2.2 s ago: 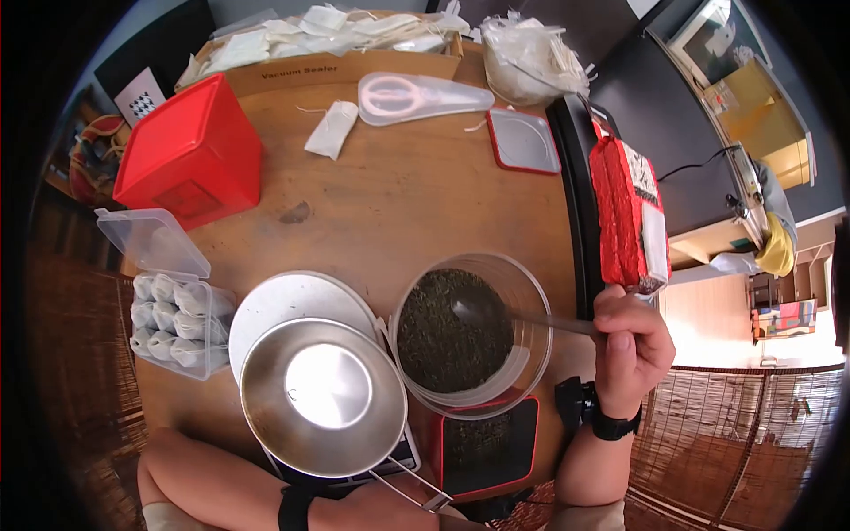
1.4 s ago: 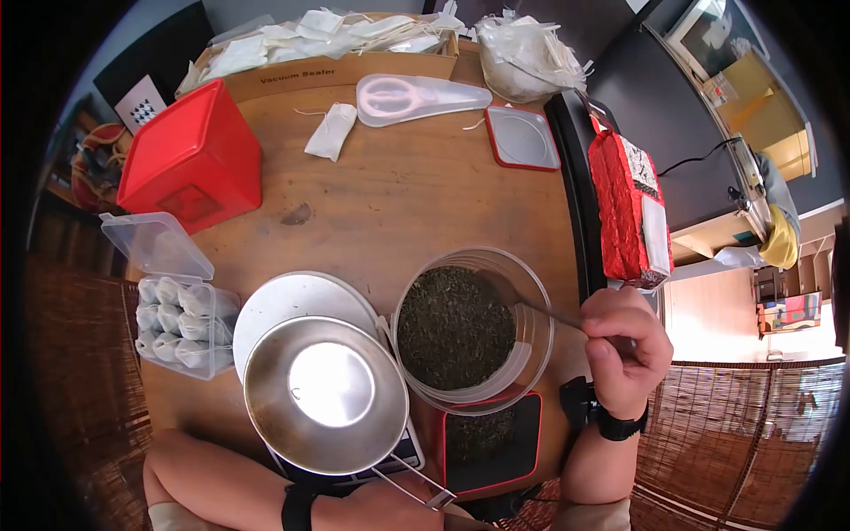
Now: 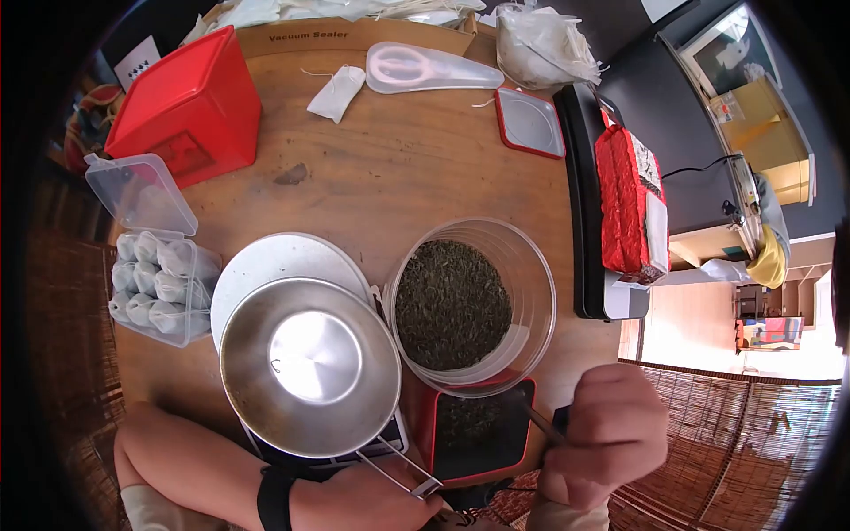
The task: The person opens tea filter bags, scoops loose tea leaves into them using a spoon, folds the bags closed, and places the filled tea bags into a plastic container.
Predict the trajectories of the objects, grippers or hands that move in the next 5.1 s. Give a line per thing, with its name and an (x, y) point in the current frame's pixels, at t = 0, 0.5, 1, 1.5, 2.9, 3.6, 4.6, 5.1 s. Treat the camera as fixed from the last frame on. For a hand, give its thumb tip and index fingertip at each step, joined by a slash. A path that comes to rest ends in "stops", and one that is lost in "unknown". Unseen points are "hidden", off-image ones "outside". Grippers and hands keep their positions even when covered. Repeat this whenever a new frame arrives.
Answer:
metal spoon: (542, 423) (533, 426) (514, 428) (502, 432) hidden (521, 422) (534, 426) (540, 425)
left hand: (414, 506)/(425, 492) (421, 503)/(463, 482) (435, 506)/(455, 484) (441, 506)/(456, 487) (449, 503)/(462, 482) (448, 500)/(460, 481) (427, 456)/(470, 454) (417, 492)/(474, 477)
right hand: (538, 479)/(548, 457) (535, 462)/(537, 453) (518, 475)/(522, 452) (524, 454)/(514, 448) (524, 447)/(510, 436) (541, 435)/(539, 426) (535, 452)/(543, 444) (511, 450)/(520, 446)

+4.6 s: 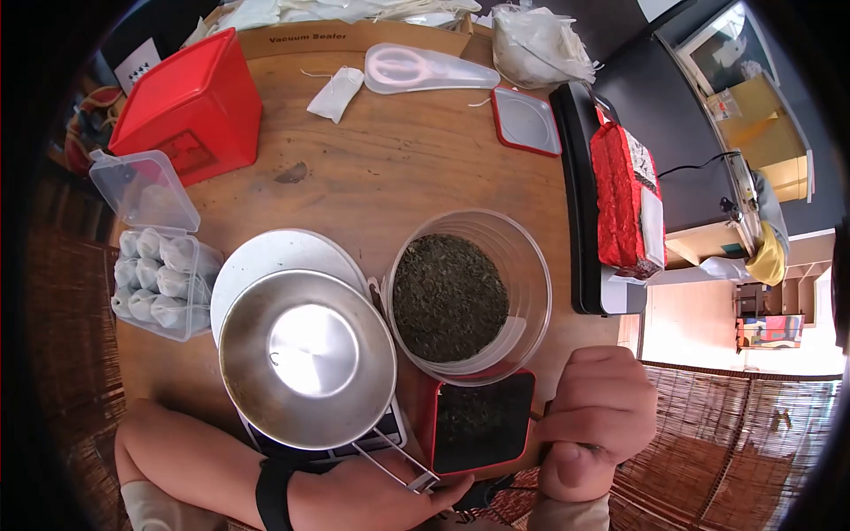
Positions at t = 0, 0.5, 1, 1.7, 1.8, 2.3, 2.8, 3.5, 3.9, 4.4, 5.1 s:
left hand: (426, 452)/(469, 449) (417, 488)/(473, 473) (418, 483)/(479, 469) (408, 480)/(464, 466) (415, 466)/(480, 466) (415, 461)/(470, 457) (412, 459)/(459, 454) (407, 455)/(460, 456) (409, 459)/(462, 459) (414, 457)/(452, 452) (413, 457)/(456, 455)
right hand: (532, 443)/(541, 435) (509, 443)/(518, 437) (572, 411)/(562, 410) (556, 397)/(548, 383) (566, 401)/(552, 388) (567, 390)/(540, 394) (633, 410)/(587, 405) (579, 419)/(541, 411) (600, 407)/(552, 411) (595, 425)/(552, 403) (634, 422)/(588, 406)

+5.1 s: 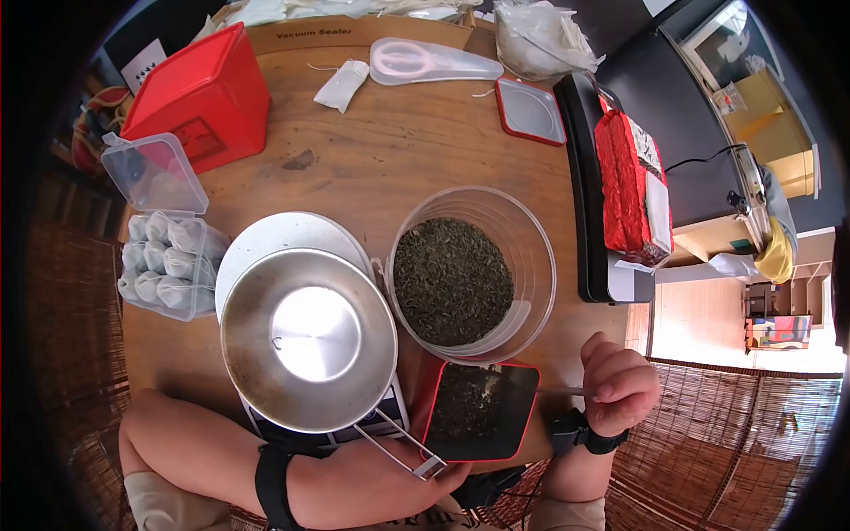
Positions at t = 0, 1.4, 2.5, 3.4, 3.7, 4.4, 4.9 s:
metal spoon: (547, 392) (525, 413) (543, 389) (522, 406) (536, 402) (543, 404) (532, 409)
right hand: (643, 408)/(595, 392) (597, 421)/(557, 409) (619, 407)/(577, 387) (572, 403)/(541, 395) (634, 397)/(590, 394) (645, 401)/(599, 395) (603, 417)/(559, 406)

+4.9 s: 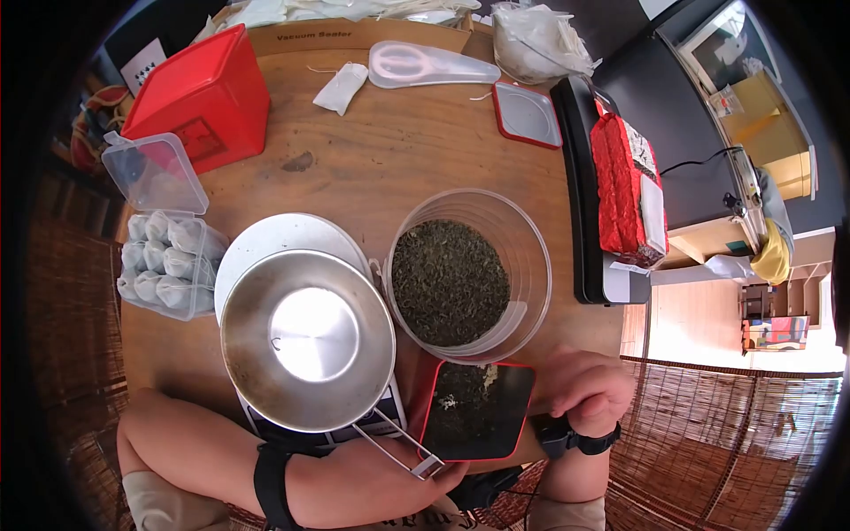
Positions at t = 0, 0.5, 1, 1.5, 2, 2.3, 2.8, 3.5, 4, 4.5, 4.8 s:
metal spoon: (529, 409) (526, 398) (539, 390) (542, 387) (543, 384) (540, 404) (536, 407) (540, 397) (534, 424) (506, 473) (514, 466)
left hand: (418, 436)/(470, 450) (417, 441)/(468, 451) (416, 440)/(468, 453) (417, 438)/(465, 452) (416, 435)/(467, 448) (416, 441)/(464, 451) (418, 438)/(464, 448) (422, 444)/(460, 442) (419, 444)/(460, 446) (416, 478)/(474, 460) (416, 473)/(477, 457)
right hand: (598, 415)/(555, 406) (577, 401)/(542, 394) (616, 403)/(573, 390) (614, 406)/(572, 387) (623, 412)/(581, 388) (610, 423)/(569, 399) (590, 434)/(552, 398) (589, 464)/(570, 414) (528, 497)/(554, 455) (489, 482)/(527, 461) (504, 482)/(533, 460)

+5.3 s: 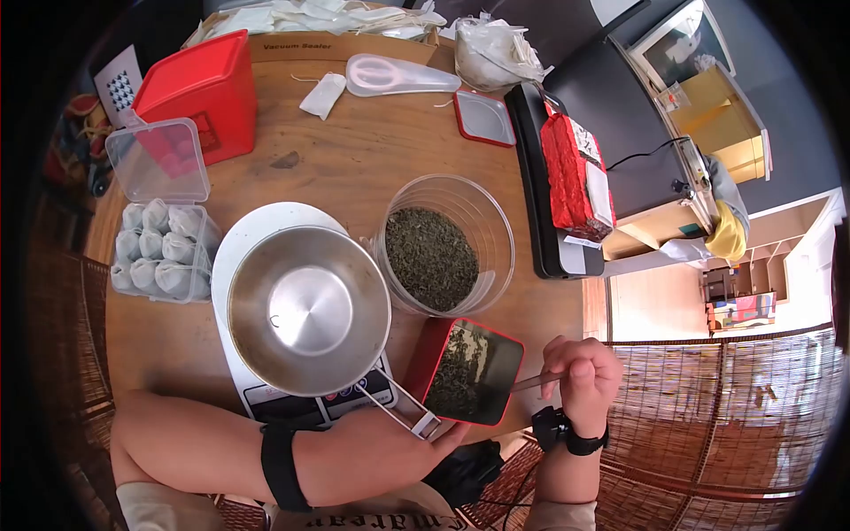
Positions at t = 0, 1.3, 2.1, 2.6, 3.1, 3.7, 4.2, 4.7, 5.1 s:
metal spoon: (523, 385) (513, 354) (515, 353) (513, 345) (505, 349) (513, 338) (504, 352) (489, 349) (491, 333)
left hand: (411, 443)/(450, 420) (421, 405)/(465, 410) (400, 427)/(439, 419) (407, 443)/(441, 428) (405, 430)/(445, 420) (405, 429)/(445, 419) (424, 411)/(461, 406) (417, 425)/(461, 413) (420, 476)/(454, 434)
right hand: (576, 365)/(555, 368) (537, 337)/(529, 337) (565, 333)/(541, 334) (570, 330)/(542, 331) (571, 334)/(539, 335) (576, 337)/(545, 332) (552, 364)/(521, 344) (537, 362)/(513, 347) (542, 336)/(514, 316)

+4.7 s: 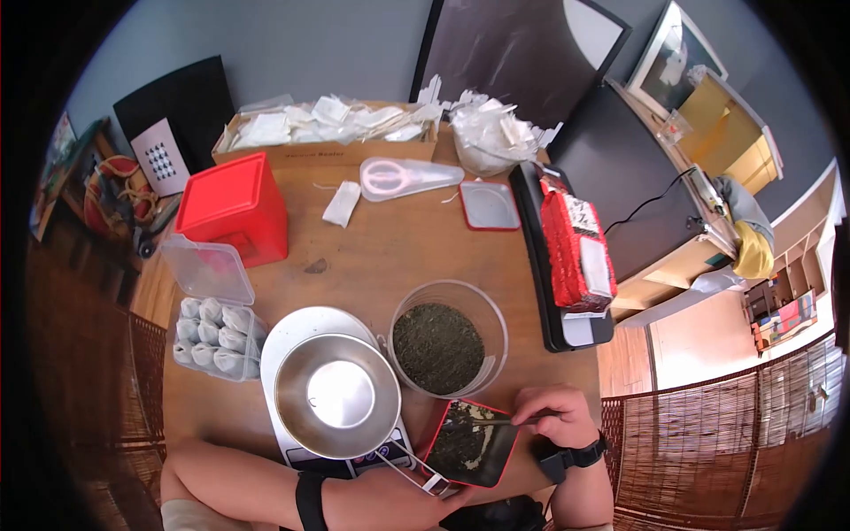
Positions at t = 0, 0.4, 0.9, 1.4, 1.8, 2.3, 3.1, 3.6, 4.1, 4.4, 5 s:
left hand: (433, 485)/(472, 476) (434, 527)/(467, 494) (431, 523)/(467, 489) outside (284, 479)/(279, 461) (294, 461)/(290, 436) (315, 408)/(309, 413) (315, 400)/(309, 404) (321, 390)/(309, 384) (325, 388)/(318, 385) (332, 390)/(327, 390)
right hand: (532, 432)/(516, 419) (538, 409)/(517, 392) (591, 379)/(565, 375) (584, 402)/(566, 393) (551, 432)/(547, 425) (541, 445)/(540, 436) (542, 442)/(540, 441) stops

